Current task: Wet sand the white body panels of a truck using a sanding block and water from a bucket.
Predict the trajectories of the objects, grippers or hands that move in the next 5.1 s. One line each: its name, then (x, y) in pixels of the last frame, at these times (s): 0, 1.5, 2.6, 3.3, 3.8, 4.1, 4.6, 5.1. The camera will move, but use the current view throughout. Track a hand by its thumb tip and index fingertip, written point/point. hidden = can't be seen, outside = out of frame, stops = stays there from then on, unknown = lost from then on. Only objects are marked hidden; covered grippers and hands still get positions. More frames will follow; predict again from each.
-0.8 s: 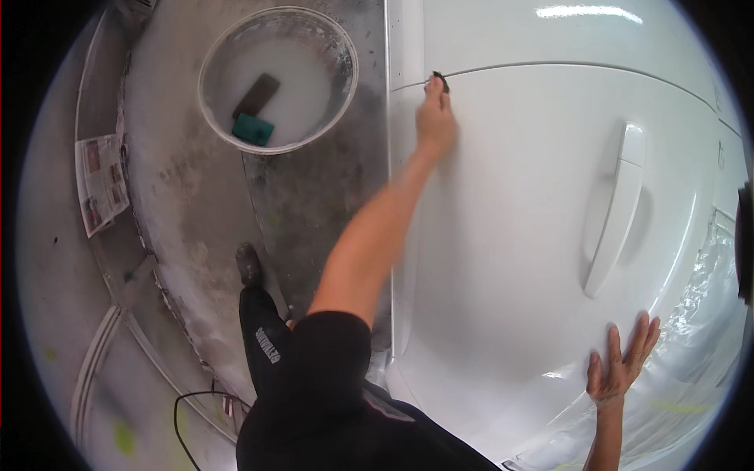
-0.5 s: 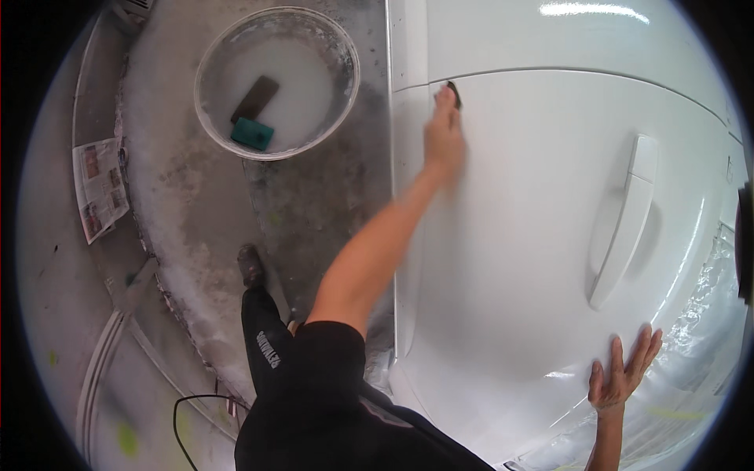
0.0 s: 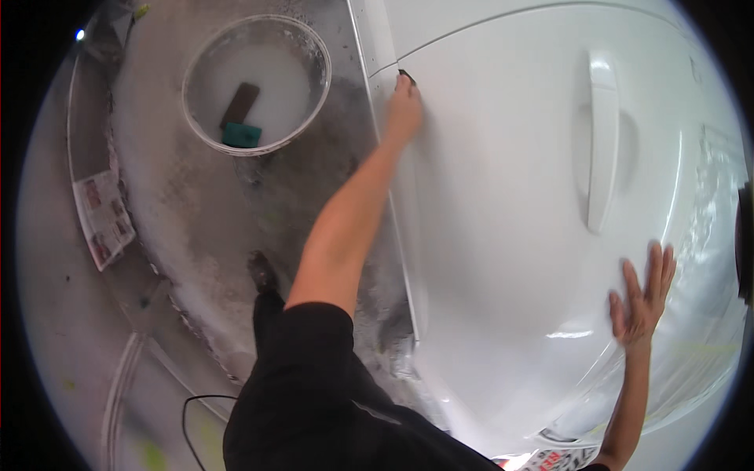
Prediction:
dark green sandpaper block: (406, 78) (395, 415) (385, 411) (381, 386) (348, 409) (348, 407) (380, 399) (346, 414)
left hand: (419, 89)/(413, 84) (401, 420)/(394, 411) (315, 361)/(310, 358) (391, 315)/(363, 337) (611, 199)/(573, 222) (578, 314)/(540, 332) (589, 262)/(550, 289) (554, 361)/(522, 375)
right hand: (625, 288)/(633, 256) (398, 419)/(391, 413) (387, 417)/(388, 397) (388, 387)/(387, 384) (356, 410)/(354, 406) (356, 406)/(353, 405) (389, 402)/(385, 400) (354, 414)/(349, 412)

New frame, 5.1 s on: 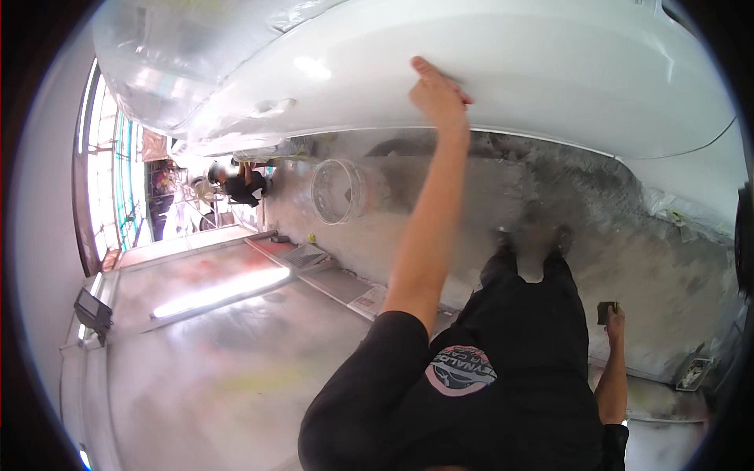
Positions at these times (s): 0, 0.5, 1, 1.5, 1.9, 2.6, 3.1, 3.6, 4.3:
dark green sandpaper block: (606, 312) (608, 257) (584, 262) (519, 295) (490, 280) (365, 219) (300, 230) (294, 232) (296, 218)
left hand: (411, 60)/(457, 93) (470, 278)/(469, 276) (447, 329)/(452, 334) (426, 325)/(427, 331) (415, 344)/(420, 347) (357, 309)/(363, 310) (300, 246)/(308, 241) (296, 231)/(299, 228) (298, 226)/(301, 224)
right hand: (612, 306)/(610, 308) (614, 251)/(616, 247) (588, 261)/(586, 251) (521, 294)/(523, 280) (494, 287)/(494, 275) (359, 216)/(371, 212) (295, 221)/(301, 221) (288, 237)/(292, 232) (298, 220)/(295, 206)

